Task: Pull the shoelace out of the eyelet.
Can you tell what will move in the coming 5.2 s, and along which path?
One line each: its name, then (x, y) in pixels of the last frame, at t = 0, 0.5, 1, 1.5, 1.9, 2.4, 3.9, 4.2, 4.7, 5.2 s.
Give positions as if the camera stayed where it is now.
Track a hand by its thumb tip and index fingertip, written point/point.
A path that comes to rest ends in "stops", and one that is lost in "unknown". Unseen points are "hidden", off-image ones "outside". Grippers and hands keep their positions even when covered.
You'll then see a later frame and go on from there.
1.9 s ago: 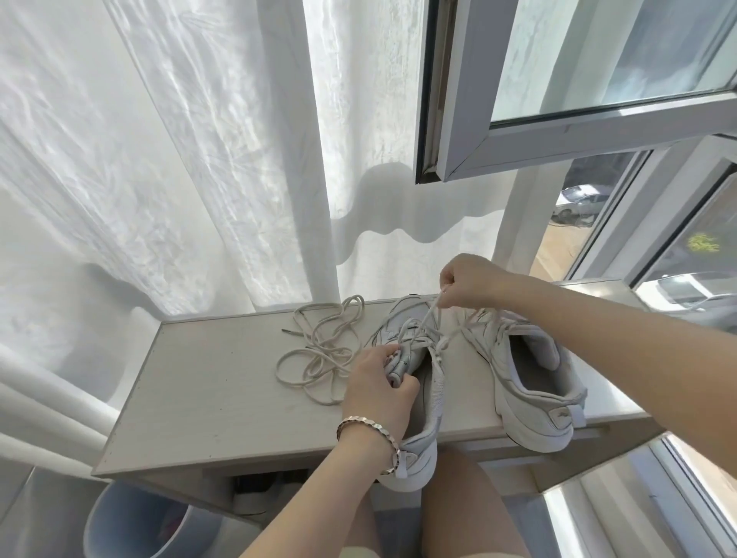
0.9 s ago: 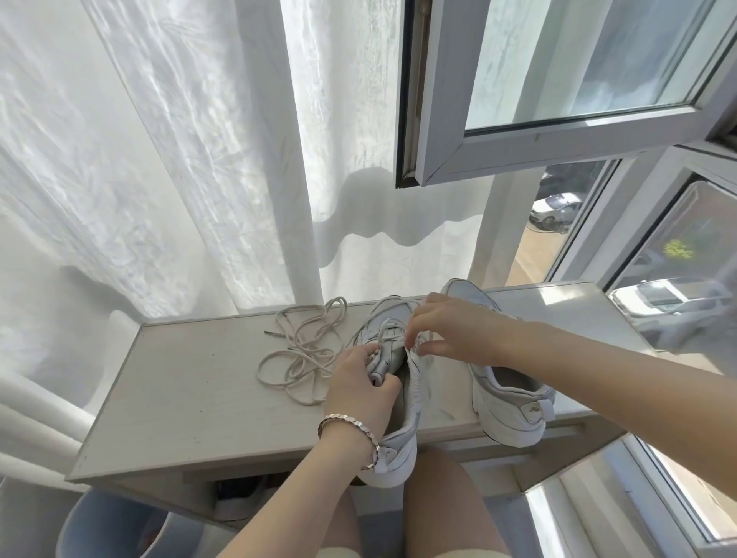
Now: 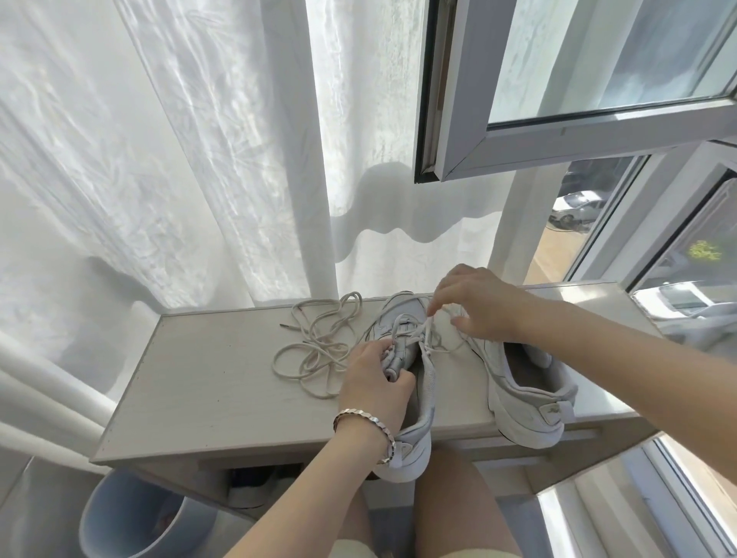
white shoelace: (421, 327) (419, 339) (423, 333) (434, 337) (403, 336) (404, 335) (473, 312) (448, 331) (424, 344) (409, 340)
left hand: (401, 362)/(395, 332) (402, 363)/(394, 332) (403, 365)/(396, 333) (417, 360)/(406, 342) (392, 345)/(392, 338) (381, 339)/(393, 358) (381, 340)/(391, 369) (382, 338)/(391, 366) (381, 337)/(391, 355) (383, 340)/(396, 352)
right hand: (451, 306)/(423, 300) (417, 335)/(411, 329) (431, 323)/(433, 331) (449, 330)/(443, 338) (412, 332)/(415, 341) (401, 330)/(413, 340) (521, 268)/(572, 261) (461, 301)/(443, 294) (424, 337)/(451, 341) (411, 338)/(434, 354)

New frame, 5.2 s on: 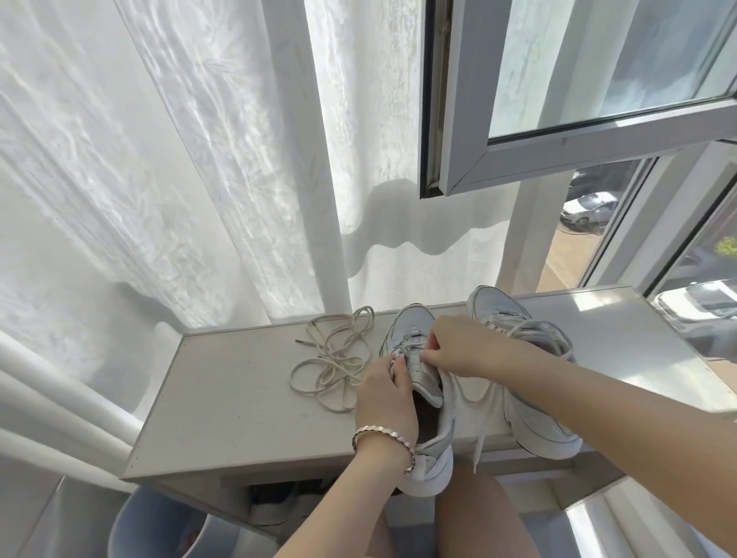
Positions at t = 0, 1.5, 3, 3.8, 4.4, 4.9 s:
white shoelace: (421, 352) (419, 343) (417, 346) (364, 378) (413, 344) (402, 344)
left hand: (396, 352)/(409, 364) (405, 342)/(397, 347) (393, 344)/(392, 337) (314, 335)/(312, 346) (407, 352)/(402, 337) (400, 349)/(403, 344)
right hand: (424, 350)/(446, 365) (441, 359)/(448, 375) (438, 362)/(446, 376) (439, 362)/(442, 373) (426, 325)/(417, 321) (409, 322)/(416, 329)

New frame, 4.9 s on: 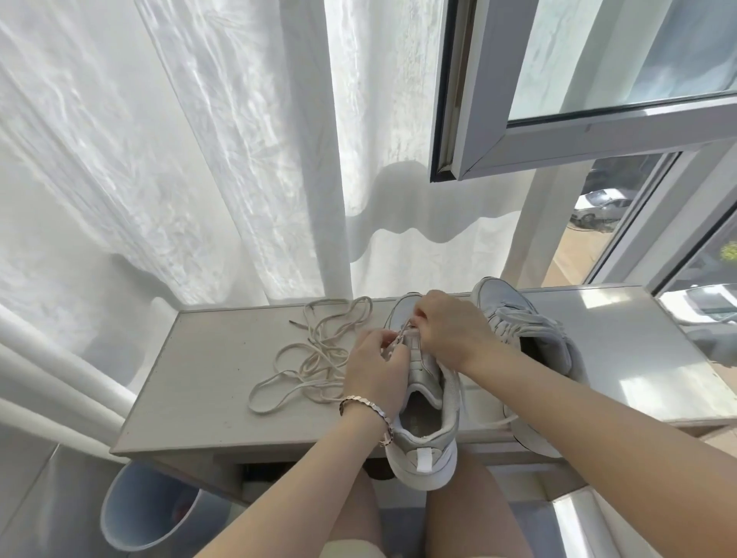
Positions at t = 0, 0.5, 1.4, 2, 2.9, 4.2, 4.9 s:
white shoelace: (403, 333) (396, 340) (414, 326) (407, 338) (413, 332) (431, 332) (418, 331)
left hand: (401, 337)/(404, 333) (402, 341)/(404, 331) (403, 341)/(404, 330) (409, 343)/(409, 331) (410, 343)/(408, 332) (423, 324)/(419, 328) (428, 328)/(420, 334)
right hand: (412, 311)/(418, 318) (404, 330)/(390, 327) (424, 312)/(425, 311) (402, 325)/(389, 323) (412, 322)/(401, 308) (434, 363)/(465, 373) (448, 351)/(463, 367)

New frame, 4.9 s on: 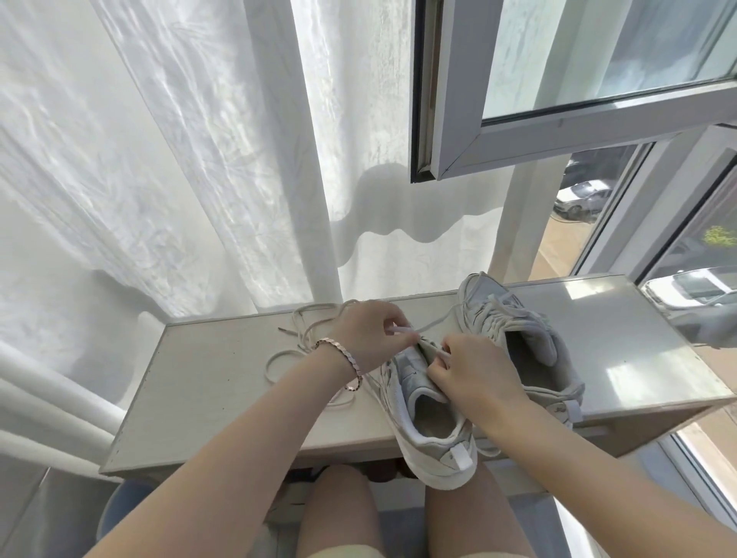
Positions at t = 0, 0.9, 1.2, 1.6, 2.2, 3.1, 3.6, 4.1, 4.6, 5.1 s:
white shoelace: (405, 331) (423, 335) (419, 331) (353, 324) (402, 334) (415, 336) (390, 320) (375, 318) (394, 333) (392, 329)
left hand: (415, 328)/(407, 334) (418, 329)/(418, 323) (414, 318)/(406, 323) (328, 310)/(327, 311) (404, 323)/(398, 325) (416, 331)/(406, 329) (375, 314)/(377, 323) (371, 312)/(368, 316) (394, 339)/(371, 335) (379, 320)/(378, 329)
right hand: (436, 350)/(451, 365) (447, 351)/(447, 357) (451, 353)/(454, 365) (441, 354)/(441, 365) (441, 354)/(441, 365) (440, 354)/(447, 370) (437, 356)/(443, 372) (443, 359)/(450, 374) (445, 359)/(442, 366) (452, 367)/(443, 369)

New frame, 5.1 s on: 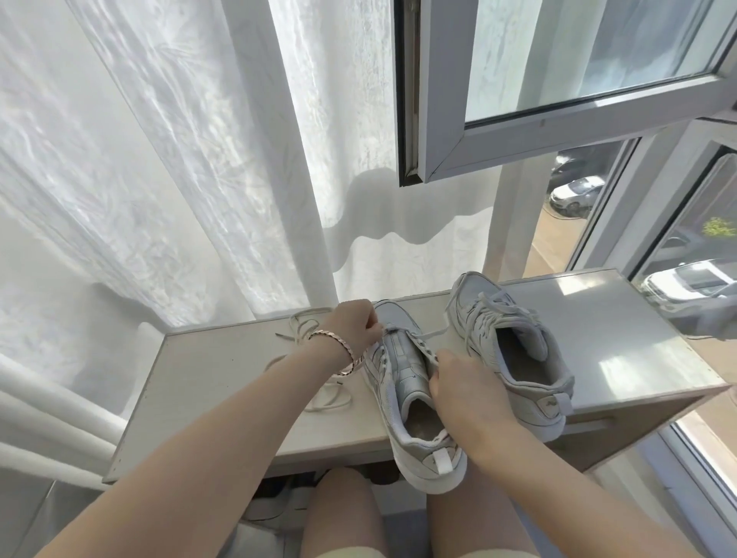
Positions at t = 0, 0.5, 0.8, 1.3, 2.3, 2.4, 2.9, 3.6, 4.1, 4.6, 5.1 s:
white sneaker: (412, 396) (413, 393) (405, 405) (435, 356) (446, 373) (443, 374) (436, 401) (435, 398) (439, 401) (429, 401) (408, 400)
white shoelace: (386, 330) (379, 325) (367, 345) (349, 312) (346, 336) (348, 335) (372, 350) (348, 330) (387, 344) (359, 337) (343, 323)
left hand: (373, 322)/(372, 331) (360, 318)/(363, 314) (352, 335)/(356, 320) (333, 297)/(326, 299) (307, 333)/(294, 346) (327, 339)/(326, 326) (356, 359)/(375, 343) (301, 310)/(305, 316) (384, 340)/(389, 335) (336, 330)/(338, 330) (390, 347)/(368, 325)
right hand: (444, 365)/(437, 368) (450, 365)/(444, 371) (442, 367)/(436, 374) (463, 322)/(452, 308) (472, 332)/(471, 339) (469, 335)/(468, 342) (464, 366)/(465, 377) (465, 365)/(462, 370) (462, 360)/(463, 370) (464, 365)/(460, 370) (419, 335)/(426, 344)

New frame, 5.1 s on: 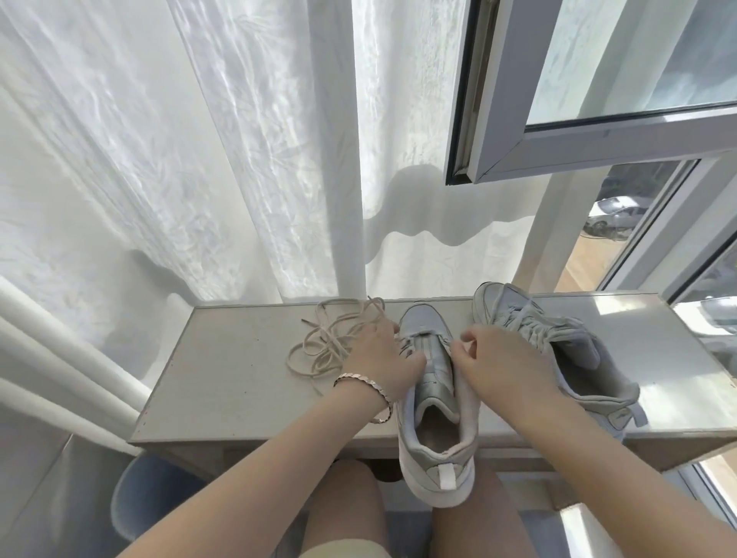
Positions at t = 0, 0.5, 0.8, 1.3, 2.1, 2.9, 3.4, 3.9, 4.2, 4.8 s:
white sneaker: (434, 402) (434, 403) (429, 405) (419, 408) (412, 392) (399, 391) (397, 395) stops
white shoelace: (374, 316) (424, 333) (454, 295) (474, 326) (491, 295) (413, 323) (470, 309) (429, 330) (445, 331) (408, 326)
left hand: (421, 346)/(398, 321) (423, 362)/(417, 328) (404, 363)/(413, 324) (414, 365)/(419, 330) (383, 351)/(396, 317) (441, 353)/(416, 364) (417, 358)/(406, 374) (416, 357)/(405, 375) (418, 361)/(401, 374) (414, 363)/(400, 374)
right hand: (453, 337)/(458, 348) (427, 330)/(446, 344) (486, 274)/(483, 272) (465, 292)/(473, 293) (549, 253)/(553, 280) (412, 317)/(410, 315) (531, 273)/(527, 277) (431, 321)/(433, 327) (453, 317)/(466, 324) (415, 321)/(429, 325)

